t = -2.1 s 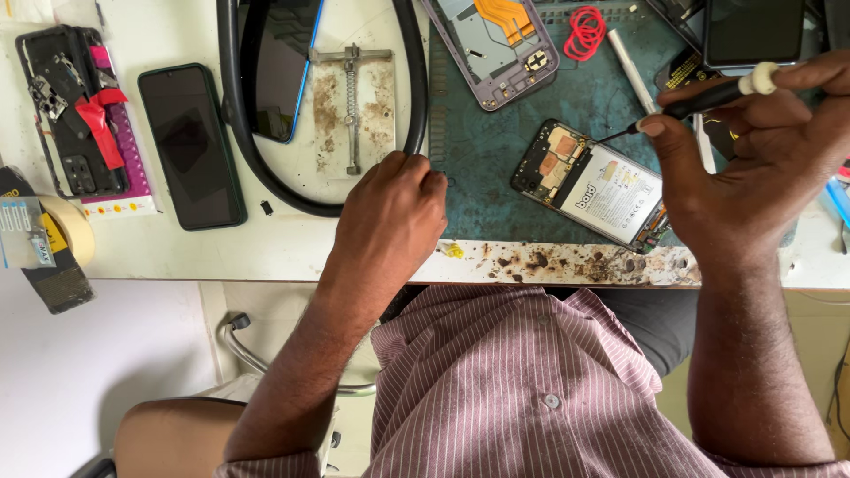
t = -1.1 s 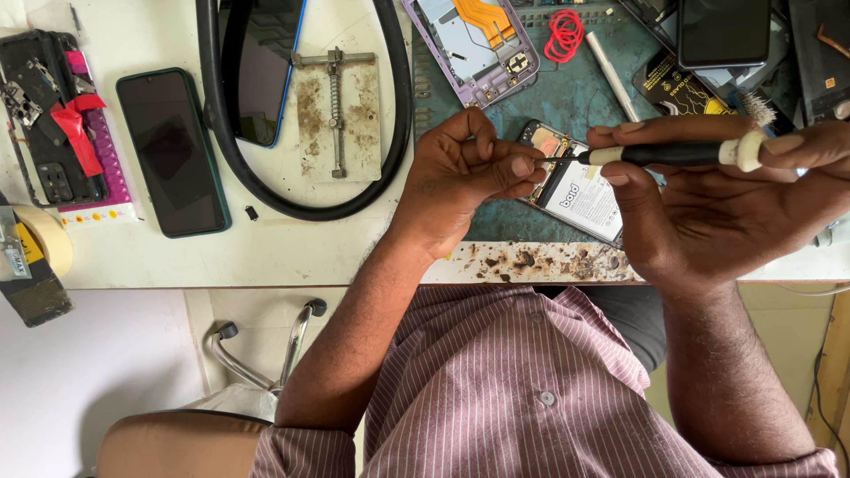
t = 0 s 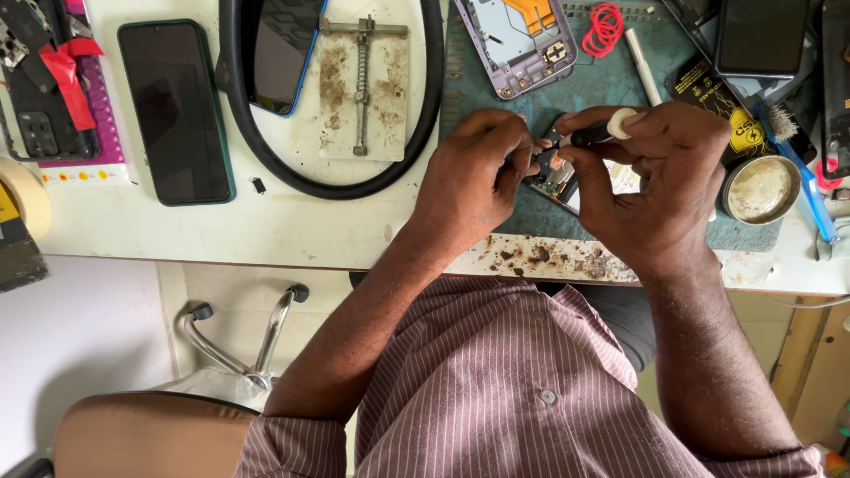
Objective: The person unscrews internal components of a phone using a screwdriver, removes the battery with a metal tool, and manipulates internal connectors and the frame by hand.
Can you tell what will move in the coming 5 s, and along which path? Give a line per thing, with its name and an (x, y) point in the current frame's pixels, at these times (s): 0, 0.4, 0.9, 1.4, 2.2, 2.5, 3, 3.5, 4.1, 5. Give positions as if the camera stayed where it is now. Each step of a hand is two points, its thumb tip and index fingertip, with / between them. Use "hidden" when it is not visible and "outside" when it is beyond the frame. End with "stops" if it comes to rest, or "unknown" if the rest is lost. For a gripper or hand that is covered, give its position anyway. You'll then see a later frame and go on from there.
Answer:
black and white screwdriver: (592, 134) (572, 131) (570, 140) (579, 140) (585, 132) (617, 120) (708, 98) (687, 106) (660, 116) (658, 102)
opened phone with exposed circuit board: (591, 179) (587, 173) (586, 177) (595, 181) (588, 182) (591, 181) (599, 173) (607, 177) stops
left hand: (516, 159)/(517, 156) (527, 159)/(526, 144) (518, 157)/(519, 157) (503, 142)/(519, 120) (524, 160)/(534, 141) (531, 173)/(543, 149) (545, 180)/(553, 163) (555, 179)/(550, 158) (557, 178)/(550, 159) (517, 159)/(545, 149)
right hand: (569, 142)/(640, 121) (561, 144)/(627, 126) (547, 153)/(633, 118) (570, 153)/(639, 124) (566, 151)/(638, 118) (598, 133)/(689, 98) (696, 110)/(714, 88) (656, 128)/(692, 86) (648, 137)/(639, 109) (659, 141)/(636, 112)

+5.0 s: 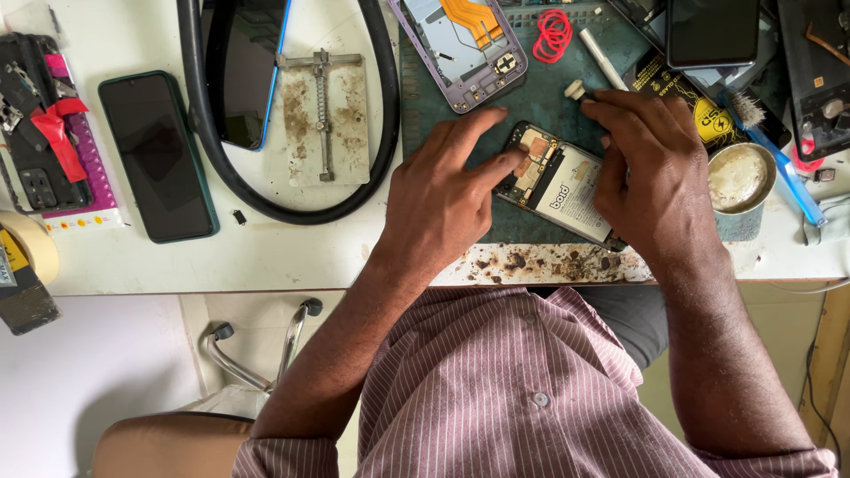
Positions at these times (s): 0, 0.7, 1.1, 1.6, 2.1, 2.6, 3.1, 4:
black and white screwdriver: (594, 109) (625, 109) stops
opened phone with exposed circuit board: (564, 185) (559, 189) (552, 190) (563, 188) (564, 185) (592, 145) (556, 142) (535, 103)
white phone battery: (576, 194) (573, 199) (565, 198) (575, 195) (579, 195) (609, 167) (562, 171) (544, 134)
left hand: (485, 170)/(511, 157) (474, 169)/(505, 144) (473, 170)/(502, 150) (522, 211)/(500, 213) (496, 206)/(526, 197) (513, 186)/(502, 123) (542, 159)/(545, 137) (528, 208)/(508, 67)
right hand: (622, 139)/(593, 113) (535, 233)/(549, 165) (532, 228)/(546, 164) (539, 221)/(551, 156) (545, 225)/(564, 145) (562, 192)/(641, 88) (651, 151)/(662, 86) (599, 197)/(601, 133)

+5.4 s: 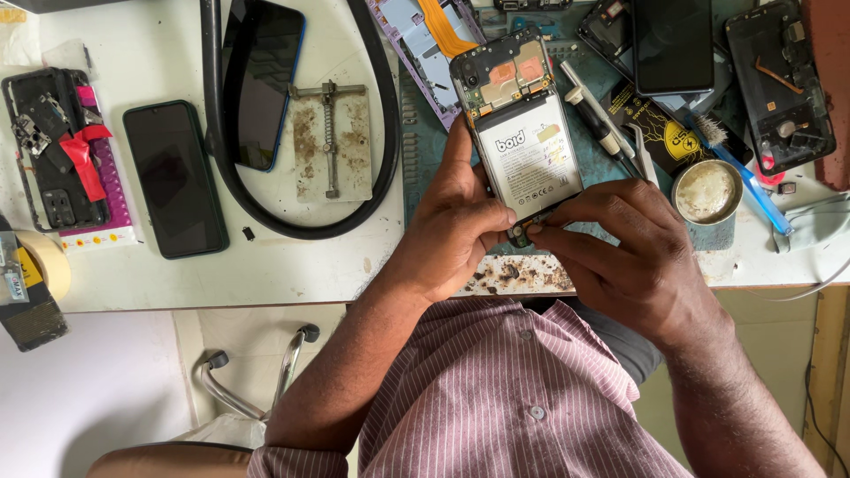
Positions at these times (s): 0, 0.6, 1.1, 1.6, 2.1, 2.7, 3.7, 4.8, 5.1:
opened phone with exposed circuit board: (517, 137) (523, 132) (517, 144) (513, 135) (535, 133) (529, 141) (529, 133) (472, 137) (471, 133)
white phone battery: (527, 158) (531, 156) (528, 160) (524, 155) (543, 165) (539, 169) (541, 162) (477, 154) (477, 154)
left hand: (509, 213)/(482, 96) (514, 223)/(494, 97) (509, 230)/(481, 107) (511, 228)/(471, 103) (514, 249)/(491, 103) (514, 251)/(490, 113) (526, 249)/(476, 103) (484, 183)/(454, 103) (434, 145)/(458, 98)
right hand: (556, 243)/(536, 234) (561, 249)/(536, 235) (563, 245)/(542, 236) (567, 235)/(544, 233) (593, 274)/(557, 250) (578, 278)/(548, 254) (569, 251)/(564, 241) (653, 155)/(645, 137) (637, 181)/(651, 148)

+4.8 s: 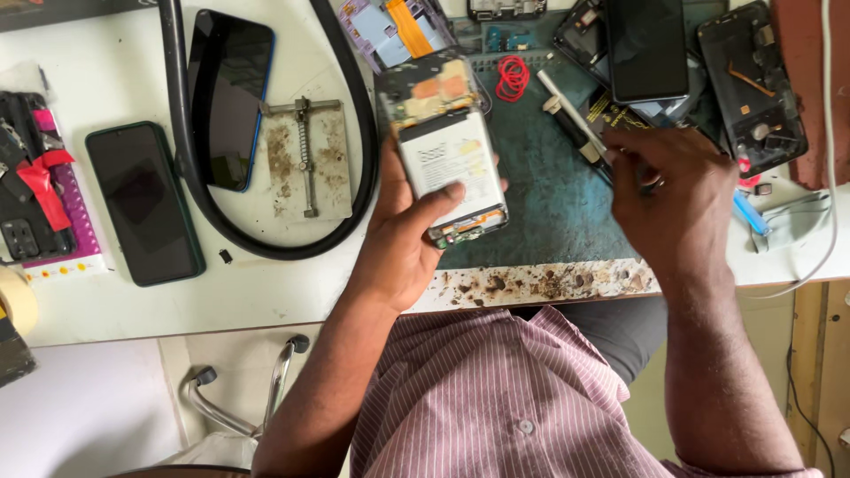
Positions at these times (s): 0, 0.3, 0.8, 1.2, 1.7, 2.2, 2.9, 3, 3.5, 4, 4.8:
opened phone with exposed circuit board: (442, 149) (439, 147) (451, 147) (480, 165) (501, 176) (503, 189) (501, 185) (501, 186) (498, 180) (501, 188) (500, 205)
white phone battery: (449, 166) (449, 167) (459, 171) (481, 196) (494, 206) (495, 219) (492, 215) (492, 215) (489, 209) (489, 214) (488, 230)
curved metal tweezers: (610, 156) (609, 154) (653, 152) (681, 150) (599, 150) (561, 163) (710, 132) (692, 152) (627, 171) (624, 143) (625, 137)
left hand: (457, 196)/(421, 114) (401, 163)/(425, 110) (385, 160)/(445, 113) (400, 170)/(484, 133) (439, 188)/(500, 148) (463, 199)/(507, 153) (426, 180)/(517, 170) (426, 180)/(514, 166) (426, 181)/(507, 159) (438, 186)/(505, 166) (430, 190)/(513, 184)
right hand: (627, 154)/(617, 136) (614, 178)/(624, 145) (639, 167)/(652, 142) (659, 140)/(670, 131) (544, 151)/(549, 137) (546, 167)/(546, 158) (715, 130)/(700, 121) (699, 145)/(689, 138) (617, 163)/(641, 151) (610, 148)/(613, 141) (626, 138)/(620, 123)

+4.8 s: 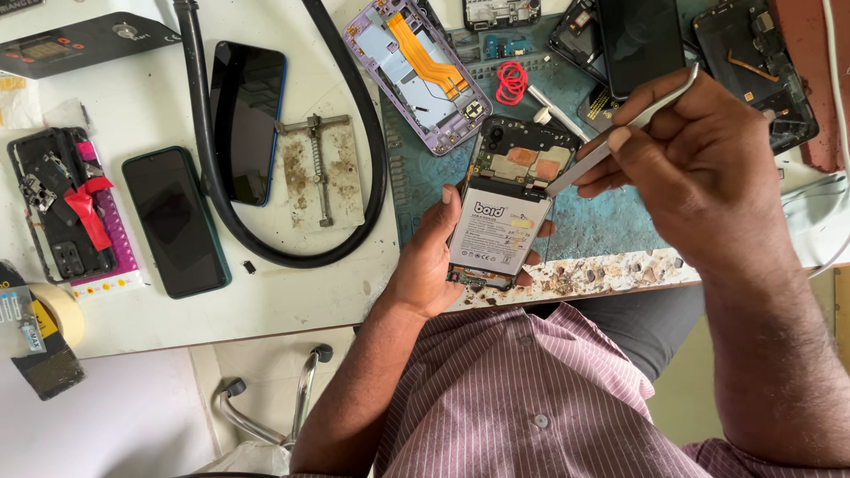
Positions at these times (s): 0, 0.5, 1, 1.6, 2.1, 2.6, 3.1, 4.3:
opened phone with exposed circuit board: (509, 203) (504, 183) (493, 171) (481, 181) (543, 219) (551, 228) (559, 224) (559, 227)
white phone battery: (498, 228) (497, 214) (508, 187) (528, 174) stops
curved metal tweezers: (624, 133) (613, 149) (605, 142) (616, 140) hidden hidden hidden hidden
left hand: (441, 190)/(521, 184) (444, 178)/(520, 176) (439, 173)/(505, 167) (459, 200)/(471, 145) (523, 222)/(534, 175) (530, 222)/(538, 187) (535, 223)/(543, 203) (527, 238)/(538, 188)
right hand: (626, 134)/(620, 120) (609, 152)/(600, 136) (569, 168)/(595, 136) (605, 178)/(612, 164) (583, 195)/(606, 122) (565, 194)/(584, 151) (575, 202)/(599, 156) (556, 206)/(595, 166)

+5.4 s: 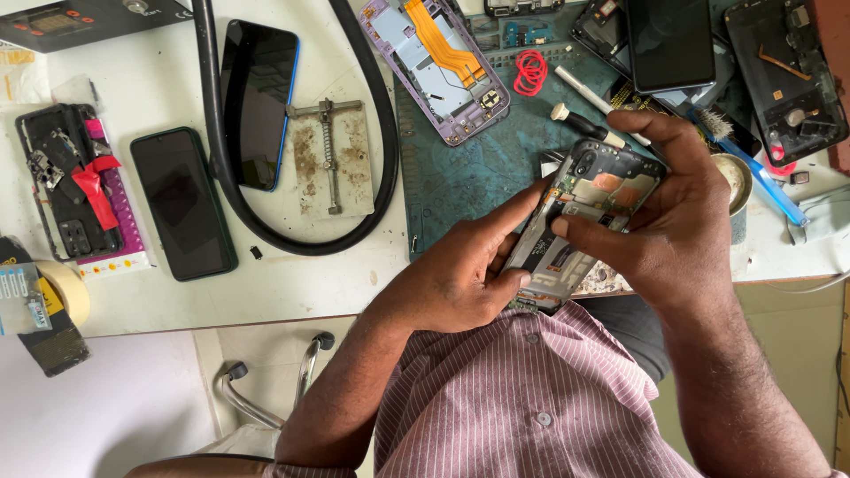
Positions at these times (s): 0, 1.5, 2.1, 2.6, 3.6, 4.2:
opened phone with exposed circuit board: (579, 226) (590, 203) (609, 198) (614, 203) (446, 145) (445, 173)
left hand: (523, 275)/(543, 173) (548, 255)/(549, 168) (547, 271)/(574, 175) (548, 265)/(568, 179) (494, 192)/(447, 150) (511, 199)/(501, 189)
right hand: (562, 221)/(612, 120) (573, 195)/(638, 120) (609, 212)/(664, 146) (608, 211)/(651, 166) (534, 214)/(555, 184) (548, 193)/(557, 185)

